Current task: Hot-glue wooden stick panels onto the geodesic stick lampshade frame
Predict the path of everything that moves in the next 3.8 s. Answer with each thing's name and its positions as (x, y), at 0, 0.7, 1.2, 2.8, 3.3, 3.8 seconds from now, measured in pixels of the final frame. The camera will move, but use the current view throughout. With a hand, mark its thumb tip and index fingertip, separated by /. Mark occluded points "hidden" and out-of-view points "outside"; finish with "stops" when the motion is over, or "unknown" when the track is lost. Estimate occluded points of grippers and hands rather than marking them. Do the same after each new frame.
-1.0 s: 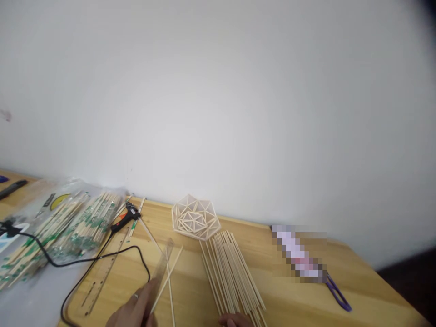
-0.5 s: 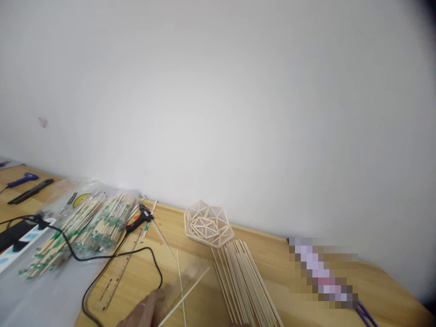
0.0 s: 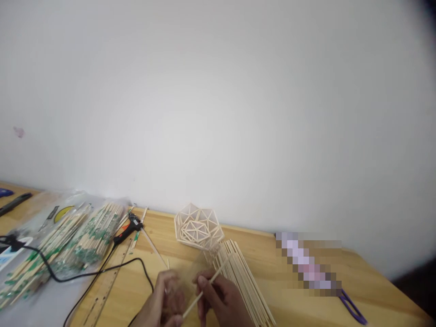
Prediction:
clear plastic ruler: (191, 272) (207, 257) (207, 258) outside outside outside
single wooden stick: (203, 292) (214, 267) (215, 266) outside (358, 318) (295, 286)
left hand: (188, 302)/(183, 266) (214, 276)/(212, 284) (210, 274)/(203, 287) unknown
right hand: (198, 275)/(193, 287) (213, 251)/(205, 266) (212, 251)/(201, 264) (410, 316)/outside unknown

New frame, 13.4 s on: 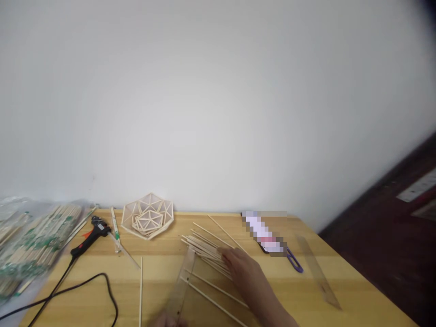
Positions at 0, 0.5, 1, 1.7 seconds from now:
clear ruler with black marks: hidden (200, 266) (186, 271) (121, 292)
single wooden stick: (228, 235) (239, 242) hidden hidden
bundle of wooden sticks: (218, 258) (223, 263) (214, 267) (215, 271)
right hand: (227, 254)/(216, 251) (217, 239)/(218, 244) (222, 280)/(215, 268) (224, 283)/(218, 279)

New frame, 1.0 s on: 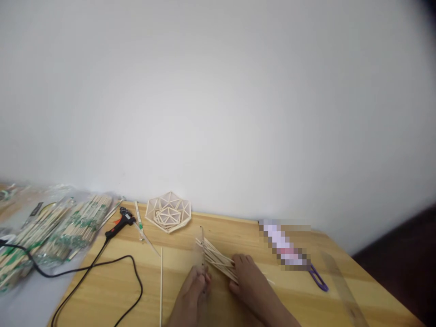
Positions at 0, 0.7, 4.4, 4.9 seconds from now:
clear ruler with black marks: (203, 263) (148, 270) hidden hidden
bundle of wooden sticks: (228, 267) (229, 270) hidden (306, 251)
left hand: (201, 274)/(207, 281) (150, 266)/(153, 278) unknown
right hand: (236, 280)/(229, 268) (238, 283)/(231, 278) unknown

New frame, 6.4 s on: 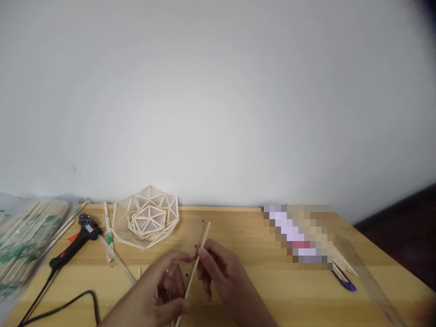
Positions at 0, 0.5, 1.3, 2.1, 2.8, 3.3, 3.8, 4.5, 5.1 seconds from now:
clear ruler with black marks: (190, 270) (187, 281) (203, 276) (435, 299) hidden hidden hidden outside outside
single wooden stick: (193, 272) (188, 285) (211, 275) (428, 278) outside hidden hidden hidden hidden
stack of small stick panels: (148, 221) (148, 221) (148, 221) (150, 219) (152, 218) (203, 259) (189, 302) (208, 231) (214, 243)
black hot glue gun: (80, 237) (80, 237) (80, 237) (80, 237) (80, 237) (80, 237) (80, 237) (73, 244) (70, 253)
left hand: (190, 306)/(190, 261) (194, 303)/(177, 303) (187, 288)/(186, 304) unknown
right hand: (196, 248)/(198, 268) (192, 254)/(197, 270) (207, 246)/(216, 260) (355, 234)/(356, 232) unknown

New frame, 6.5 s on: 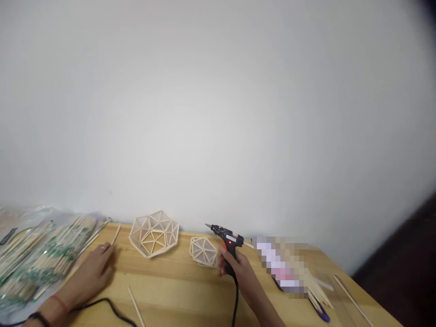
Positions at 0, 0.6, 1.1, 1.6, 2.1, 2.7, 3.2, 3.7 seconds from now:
geodesic stick lampshade frame: (154, 233) (154, 230) (165, 233) (166, 234) (172, 254) (181, 283) (186, 301) (188, 312)
single small stick panel: hidden hidden hidden hidden hidden (206, 248) (215, 240) (189, 251)
black hot glue gun: (228, 243) (235, 244) (235, 246) (240, 247) (236, 246) (225, 241) (247, 242) (223, 249)
wrapped chopstick pair: (111, 243) (99, 257) stops
left hand: (114, 263)/(119, 257) (160, 257)/(166, 247) (175, 259)/(181, 246) (212, 267)/(212, 242) (184, 282)/(185, 288) (166, 246)/(171, 236) (175, 262)/(185, 254) (179, 259)/(183, 249)
right hand: (221, 244)/(222, 259) (226, 247)/(225, 245) (225, 244)/(227, 253) (228, 245)/(229, 252) (227, 248)/(227, 249) (214, 248)/(219, 246) (227, 238)/(239, 240) (204, 249)/(212, 248)

